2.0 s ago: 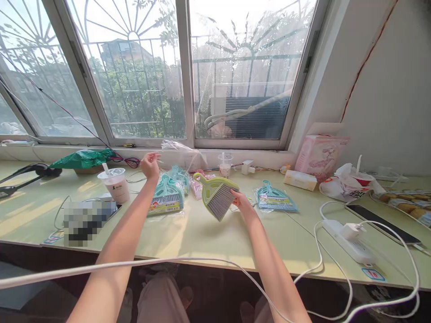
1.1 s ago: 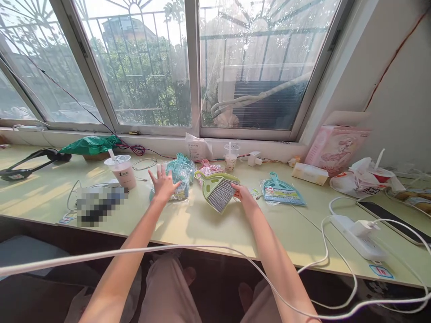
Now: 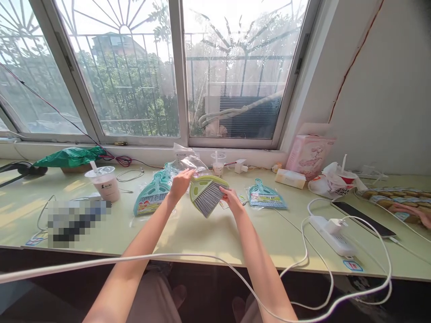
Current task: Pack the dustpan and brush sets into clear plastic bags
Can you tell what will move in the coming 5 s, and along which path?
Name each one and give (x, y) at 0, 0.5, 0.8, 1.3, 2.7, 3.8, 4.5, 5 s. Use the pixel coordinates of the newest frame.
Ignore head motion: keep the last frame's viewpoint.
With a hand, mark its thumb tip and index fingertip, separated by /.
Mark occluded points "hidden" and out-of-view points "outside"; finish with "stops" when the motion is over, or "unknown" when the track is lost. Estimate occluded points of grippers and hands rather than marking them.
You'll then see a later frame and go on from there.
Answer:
green dustpan and brush set: (206, 193) (206, 192) (209, 192) (203, 180) (206, 184) (203, 186) (213, 179) (216, 178)
clear plastic bag: (191, 163) (191, 166) (182, 161) (171, 176) (171, 176) (182, 166) (207, 166) (216, 174)
colorful paper label card: hidden hidden hidden (228, 203) (212, 191) (207, 191) (215, 185) (219, 185)
left hand: (188, 177)/(196, 173) (200, 184)/(206, 185) (184, 177)/(184, 170) (199, 186)/(194, 179) (206, 193)/(198, 178) (177, 171)/(177, 169) (198, 170)/(197, 169) (213, 185)/(212, 181)
right hand: (217, 186)/(219, 188) (214, 186)/(217, 188) (220, 187)/(222, 188) (231, 190)/(232, 192) (213, 187)/(218, 186) (209, 191)/(214, 190) (216, 185)/(217, 186) (220, 186)/(223, 186)

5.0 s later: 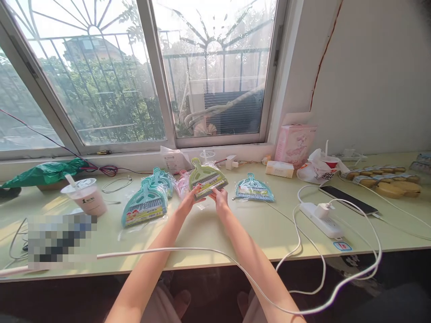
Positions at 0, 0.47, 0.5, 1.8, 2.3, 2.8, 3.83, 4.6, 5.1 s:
green dustpan and brush set: (205, 178) (200, 180) (199, 180) (199, 187) (206, 184) (205, 182) (193, 186) (177, 191) hidden
teal dustpan and brush set: (254, 188) (254, 188) (254, 188) (254, 188) (254, 188) (254, 188) (252, 187) (199, 179) (195, 181)
clear plastic bag: (205, 174) (200, 179) (199, 179) (199, 188) (206, 186) (205, 183) (193, 188) (177, 193) hidden
clear plastic bag: (254, 190) (254, 190) (254, 190) (254, 190) (254, 190) (254, 190) (253, 189) (199, 182) (196, 184)
colorful paper label card: (209, 185) (203, 188) (202, 188) (201, 194) (209, 191) (206, 191) (197, 194) hidden hidden
colorful paper label card: (254, 192) (254, 192) (254, 192) (254, 192) (254, 192) (254, 192) (253, 191) (199, 188) (198, 187)
left hand: (202, 186)/(202, 182) (198, 191)/(194, 183) (196, 190)/(192, 183) (195, 198)/(196, 196) (208, 205)/(192, 178) (195, 190)/(196, 185) (190, 189)/(193, 183) (194, 187)/(197, 182) (193, 187)/(193, 183)

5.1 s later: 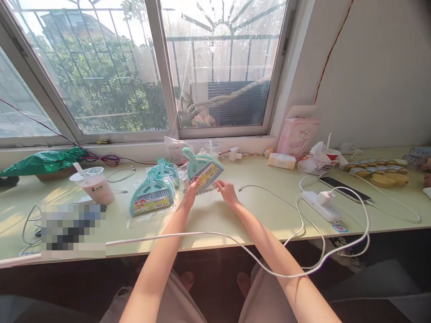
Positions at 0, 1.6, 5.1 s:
teal dustpan and brush set: (203, 170) (212, 172) hidden
colorful paper label card: (207, 177) (215, 181) hidden
left hand: (202, 176)/(201, 173) (192, 171)/(201, 173) unknown
right hand: (214, 183)/(215, 190) (220, 180)/(224, 177) unknown

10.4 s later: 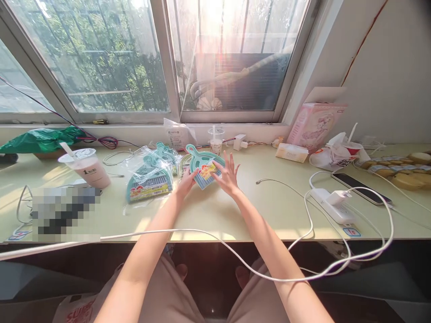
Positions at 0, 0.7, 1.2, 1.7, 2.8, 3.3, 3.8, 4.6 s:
teal dustpan and brush set: (205, 167) (207, 166) (212, 163) (199, 174) (199, 171) (207, 162) (216, 158) (222, 157)
clear plastic bag: (147, 165) (147, 165) (146, 169) (157, 168) (188, 152) (200, 151) (215, 154) (224, 157)
colorful paper label card: (207, 171) (212, 171) (217, 168) (205, 176) (203, 174) (210, 167) (219, 165) (223, 167)
left hand: (201, 167)/(200, 164) (206, 176)/(204, 166) (163, 162)/(160, 158) (176, 171)/(171, 169) (192, 164)/(195, 166) unknown
right hand: (212, 171)/(212, 162) (210, 172)/(213, 171) (214, 169)/(220, 168) (205, 178)/(209, 174) (202, 177)/(205, 173) (211, 169)/(214, 168) (218, 169)/(221, 164) (229, 162)/(228, 164)

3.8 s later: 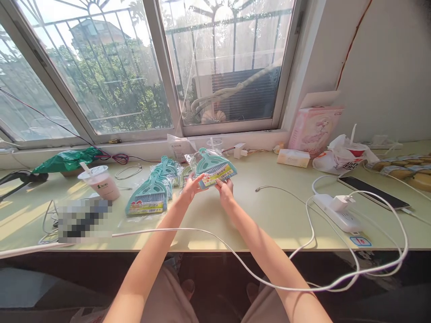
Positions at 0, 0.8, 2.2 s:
clear plastic bag: (210, 165) (219, 167) (211, 175)
left hand: (207, 175)/(203, 169) (212, 179)/(208, 176) (202, 175)/(204, 174)
right hand: (215, 178)/(219, 174) (227, 171)/(226, 173) (212, 180)/(218, 177)

